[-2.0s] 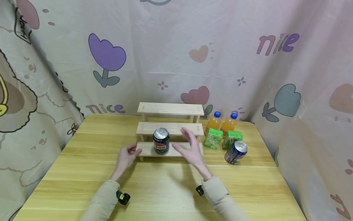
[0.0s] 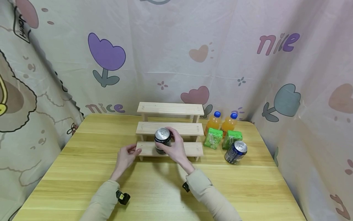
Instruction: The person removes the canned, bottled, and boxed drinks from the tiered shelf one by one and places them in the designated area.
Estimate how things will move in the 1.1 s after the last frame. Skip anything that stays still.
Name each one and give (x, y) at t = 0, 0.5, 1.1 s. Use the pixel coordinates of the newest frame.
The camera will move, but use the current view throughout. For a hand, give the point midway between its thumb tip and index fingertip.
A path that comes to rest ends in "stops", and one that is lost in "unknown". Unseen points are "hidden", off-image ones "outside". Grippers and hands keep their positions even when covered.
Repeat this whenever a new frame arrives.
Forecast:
black drink can: (163, 141) (181, 142) (215, 146)
right hand: (157, 137) (177, 138) (213, 142)

